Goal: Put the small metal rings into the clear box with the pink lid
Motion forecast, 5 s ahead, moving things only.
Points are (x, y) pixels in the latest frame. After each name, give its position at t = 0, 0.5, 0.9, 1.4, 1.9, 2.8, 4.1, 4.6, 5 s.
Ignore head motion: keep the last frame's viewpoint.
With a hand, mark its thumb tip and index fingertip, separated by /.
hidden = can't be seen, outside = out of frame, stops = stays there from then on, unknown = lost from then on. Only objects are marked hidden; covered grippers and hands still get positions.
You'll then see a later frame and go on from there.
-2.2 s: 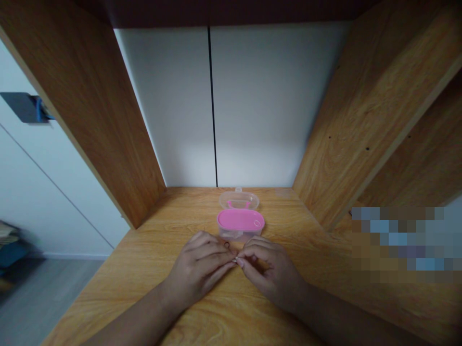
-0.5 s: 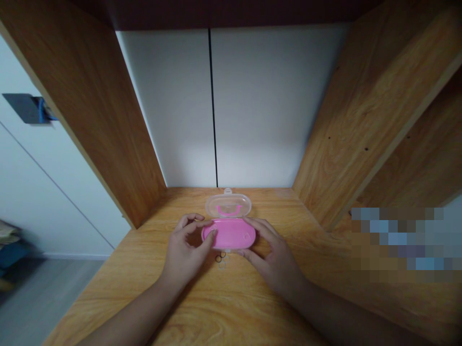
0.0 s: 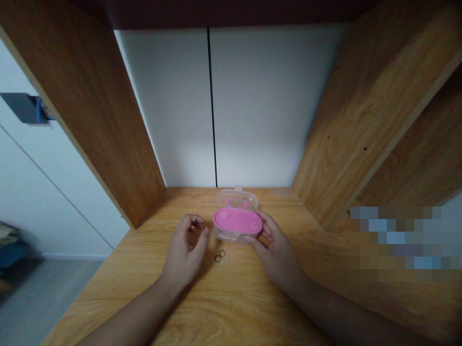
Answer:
pair of small dark rings: (219, 256) (221, 254) (220, 255) (225, 256) (234, 257) (234, 260) (234, 256) stops
left hand: (205, 229)/(206, 226) (214, 261)/(222, 257) (214, 261)/(219, 260) (224, 261)/(227, 263) (227, 262)/(233, 264) (230, 264)/(230, 267) (229, 260)/(236, 258) stops
right hand: (250, 237)/(252, 210) (248, 238)/(253, 208) (253, 236)/(258, 210) (256, 249)/(249, 237) (237, 260)/(232, 260) (234, 264)/(228, 260) (237, 259)/(230, 253) (238, 257)/(232, 254) (237, 256)/(233, 254)

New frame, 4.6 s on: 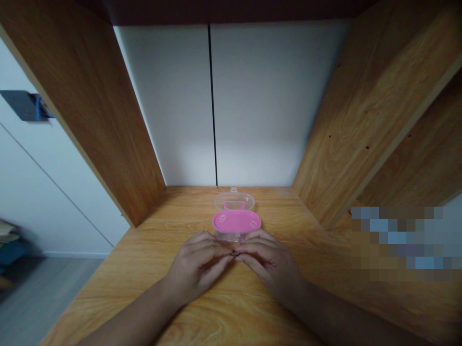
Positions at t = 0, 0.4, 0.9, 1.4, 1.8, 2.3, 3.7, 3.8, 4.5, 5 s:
pair of small dark rings: (234, 253) (234, 253) (224, 236) (216, 226) (220, 226) (216, 232) stops
small pale green rings: (224, 263) (224, 263) (224, 263) (224, 263) (224, 263) (224, 263) (226, 268) (226, 268) (230, 261) (235, 260)
left hand: (228, 257)/(236, 256) (229, 260)/(237, 254) (219, 241)/(223, 239) (213, 231)/(213, 231) (212, 230)/(213, 231) (213, 240)/(220, 228) (206, 232)/(206, 224) (205, 232)/(206, 225) (223, 262)/(227, 259) (226, 265)/(237, 265)
right hand: (238, 255)/(232, 252) (238, 255)/(233, 253) (246, 237)/(254, 212) (247, 239)/(244, 216) (246, 240)/(244, 217) (247, 240)/(244, 216) (233, 286)/(225, 280) (232, 284)/(225, 282) (238, 265)/(231, 270) (239, 262)/(237, 254)

